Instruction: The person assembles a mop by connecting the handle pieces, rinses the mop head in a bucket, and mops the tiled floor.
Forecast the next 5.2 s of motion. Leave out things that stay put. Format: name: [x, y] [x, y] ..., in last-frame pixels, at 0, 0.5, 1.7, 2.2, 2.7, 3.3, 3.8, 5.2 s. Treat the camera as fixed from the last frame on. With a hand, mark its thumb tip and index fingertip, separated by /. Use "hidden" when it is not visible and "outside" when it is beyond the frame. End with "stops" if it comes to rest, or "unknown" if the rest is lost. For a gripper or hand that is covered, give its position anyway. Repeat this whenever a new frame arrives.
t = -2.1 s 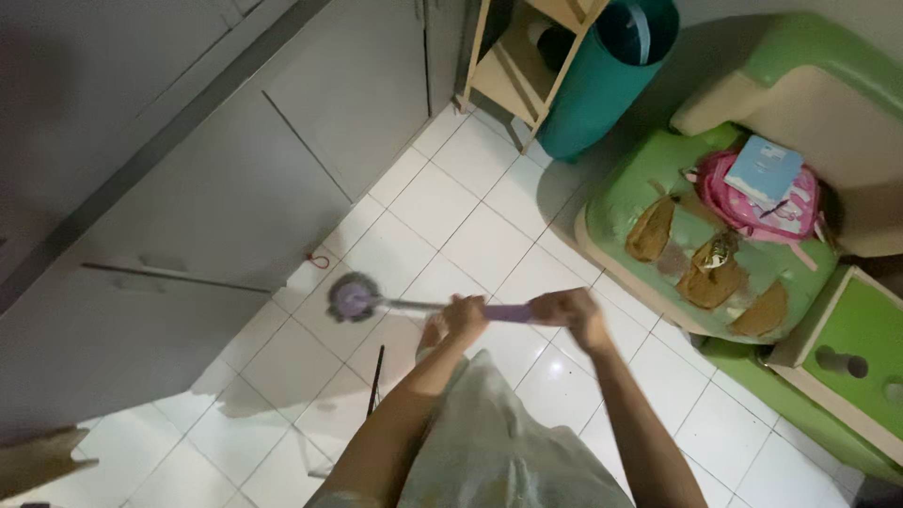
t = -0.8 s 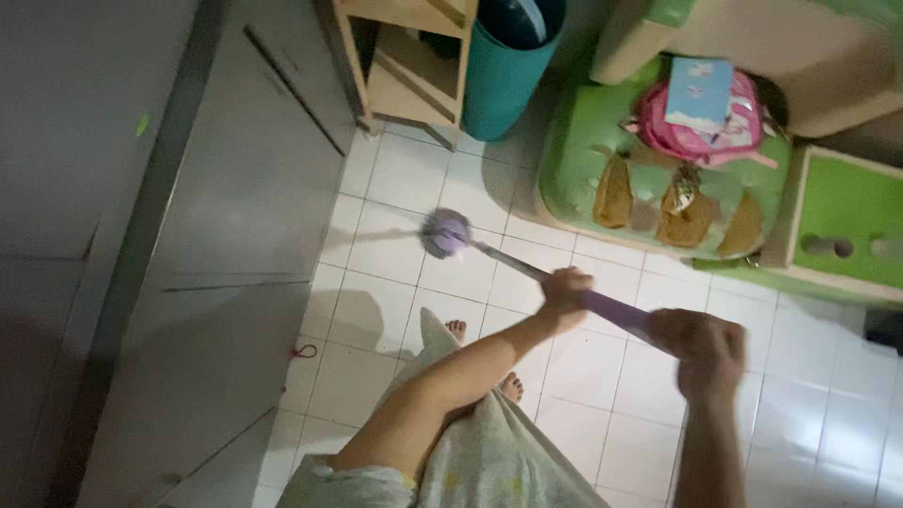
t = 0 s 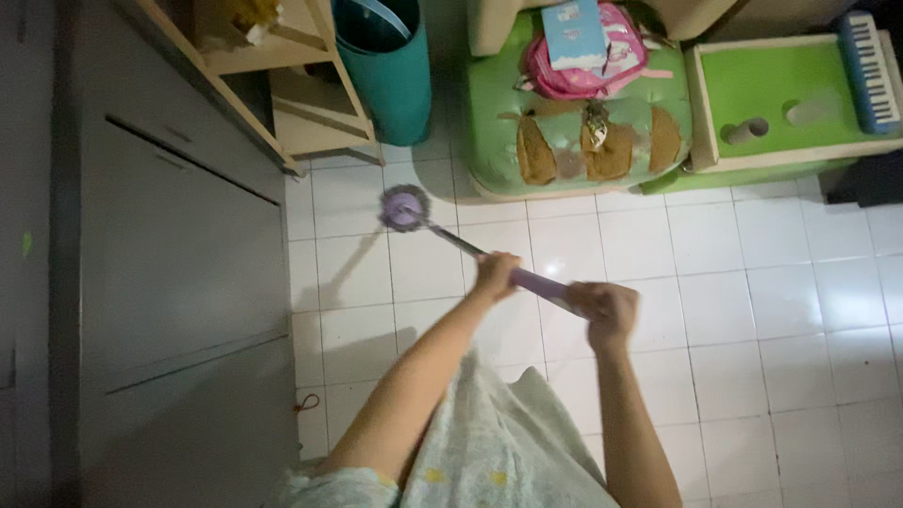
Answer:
purple spin mop: [471, 250] [527, 335] [596, 360] [845, 414] [761, 392] outside outside outside
left hand: [516, 282]/[514, 278] [573, 344]/[566, 346] [613, 389]/[614, 379] [806, 453]/[818, 448] [727, 428]/[736, 423] outside outside outside
right hand: [607, 288]/[594, 304] [704, 373]/[665, 374] [753, 422]/[738, 437] outside outside outside outside outside

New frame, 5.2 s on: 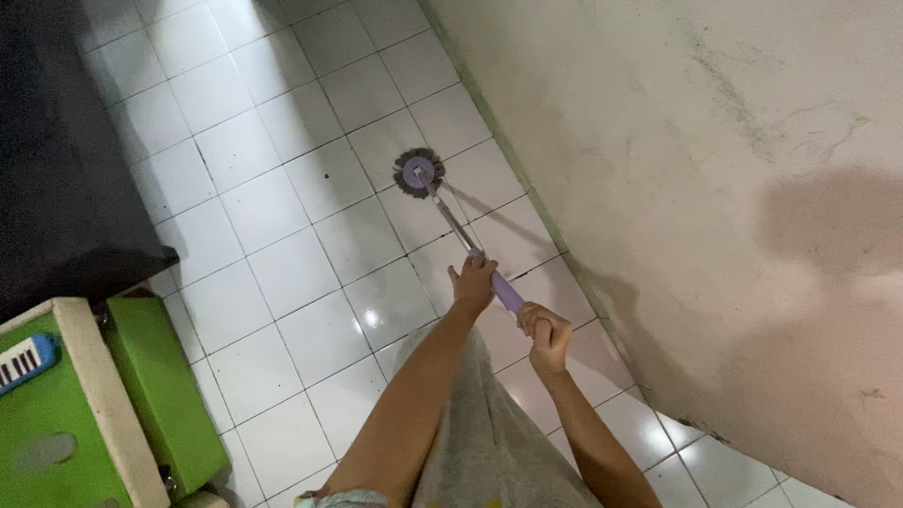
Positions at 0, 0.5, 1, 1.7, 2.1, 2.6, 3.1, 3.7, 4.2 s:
purple spin mop: [464, 237] [544, 274] [546, 226] [730, 451] [639, 371] [678, 428] [632, 398] [628, 390] [576, 432]
left hand: [493, 286]/[495, 265] [599, 316]/[589, 315] [563, 289]/[569, 265] outside/[757, 507] [648, 405]/[651, 399] [735, 485]/[724, 471] [675, 426]/[669, 418] [670, 386]/[665, 379] [599, 385]/[596, 379]
right hand: [538, 313]/[531, 330] [670, 371]/[657, 381] [611, 311]/[601, 324] outside outside outside [867, 507]/outside [857, 418]/[803, 417] [744, 398]/[753, 408]

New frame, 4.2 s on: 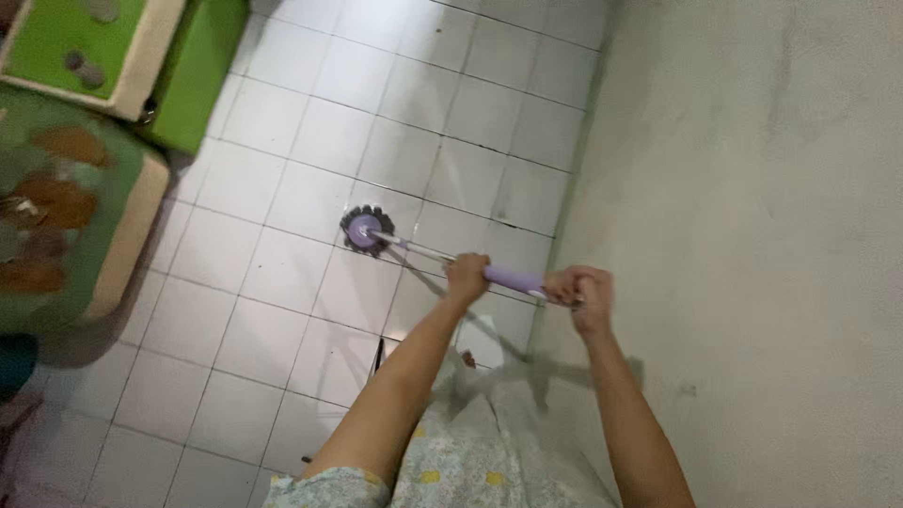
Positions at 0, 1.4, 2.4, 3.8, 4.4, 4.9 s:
purple spin mop: [439, 255] [339, 260] [326, 329] [346, 265] [342, 370] [361, 369]
left hand: [486, 272]/[488, 267] [405, 228]/[392, 222] [376, 277]/[363, 276] [412, 261]/[407, 253] [396, 331]/[387, 325] [411, 324]/[400, 323]
right hand: [576, 283]/[576, 296] [422, 177]/[431, 176] [366, 216]/[386, 219] [416, 265]/[430, 283] [413, 288]/[429, 299] [433, 279]/[451, 286]

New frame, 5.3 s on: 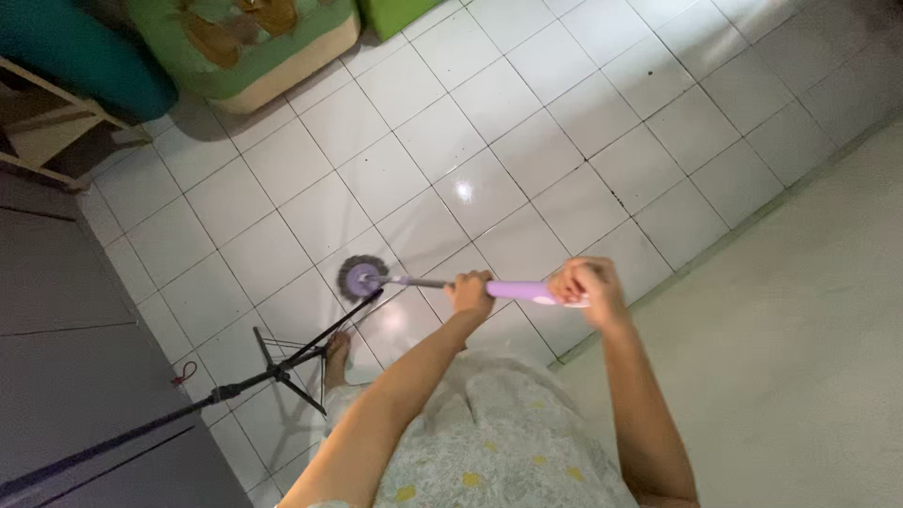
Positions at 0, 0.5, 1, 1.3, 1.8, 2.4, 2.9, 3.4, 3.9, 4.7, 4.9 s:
purple spin mop: [437, 284] [510, 277] [407, 312] [348, 346] [334, 423] [432, 400] [364, 426] [345, 376] [463, 427] [328, 383] [320, 352]
left hand: [494, 293]/[494, 282] [581, 307]/[579, 297] [485, 321]/[480, 313] [427, 350]/[420, 344] [422, 400]/[418, 390] [478, 405]/[479, 393] [438, 419]/[427, 418] [399, 392]/[395, 378] [505, 430]/[502, 423] [392, 389]/[390, 373] [386, 374]/[385, 355]
right hand: [577, 272]/[582, 292] [702, 299]/[698, 330] [545, 309]/[547, 338] [436, 374]/[441, 406] [408, 447]/[413, 486] outside outside [401, 479]/[398, 495] outside [391, 480]/[392, 495] [376, 436]/[382, 450]

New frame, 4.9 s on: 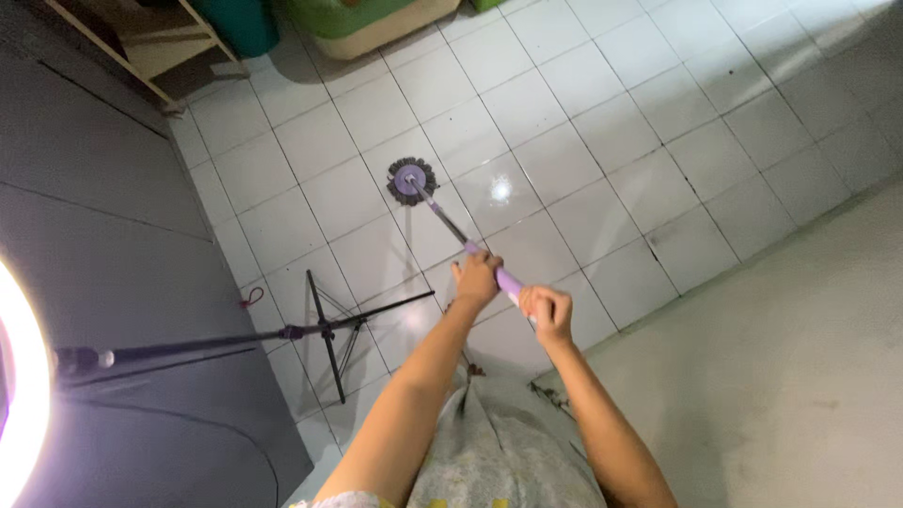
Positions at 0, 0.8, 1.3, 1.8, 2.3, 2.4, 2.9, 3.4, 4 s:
purple spin mop: [461, 237] [468, 140] [441, 126] [415, 49] [429, 72] [438, 58] [349, 41] [312, 42] [215, 39]
left hand: [500, 282]/[502, 264] [513, 187]/[516, 177] [513, 137]/[510, 133] [473, 84]/[471, 75] [488, 61]/[487, 55] [499, 47]/[495, 40] [412, 54]/[411, 52] [378, 26]/[376, 21] [274, 45]/[272, 43]
right hand: [538, 296]/[541, 312] [544, 170]/[543, 186] [546, 59]/[551, 80] [495, 17]/[501, 31] outside outside outside outside outside/[273, 8]

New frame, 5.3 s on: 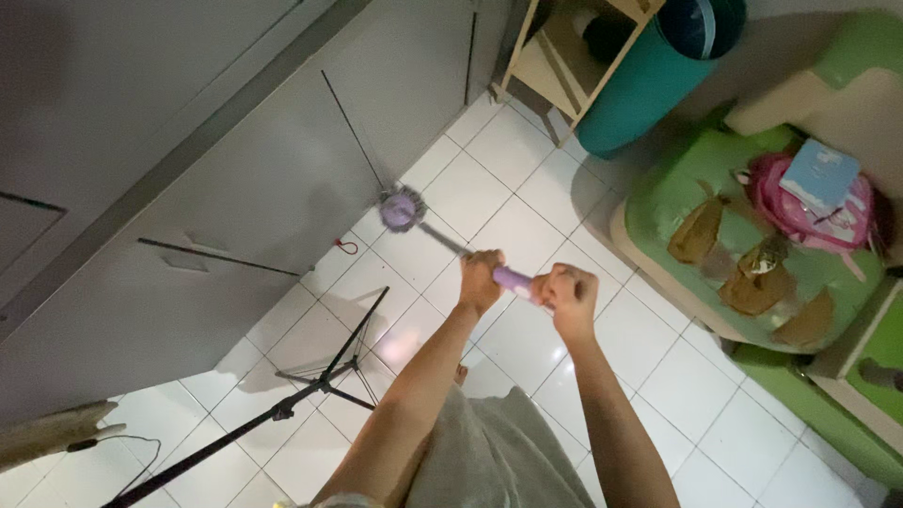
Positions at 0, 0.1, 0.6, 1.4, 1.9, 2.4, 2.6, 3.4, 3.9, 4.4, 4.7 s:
purple spin mop: [456, 248] [442, 264] [472, 329] [494, 380] [416, 358] [411, 357] [480, 370] [358, 335] [416, 310] [379, 399] [466, 438]
left hand: [506, 270]/[502, 271] [495, 282]/[493, 280] [532, 330]/[534, 328] [563, 354]/[558, 354] [474, 350]/[473, 341] [481, 352]/[470, 350] [559, 368]/[549, 365] [427, 335]/[424, 336] [475, 324]/[476, 325] [439, 401]/[440, 401] [526, 443]/[525, 443]
right hand: [558, 275]/[554, 296] [550, 283]/[554, 308] [620, 336]/[628, 363] [654, 334]/[675, 366] [566, 317]/[549, 326] [543, 345]/[529, 339] [630, 385]/[639, 402] [466, 342]/[462, 365] [510, 355]/[508, 384] [505, 434]/[504, 455] outside

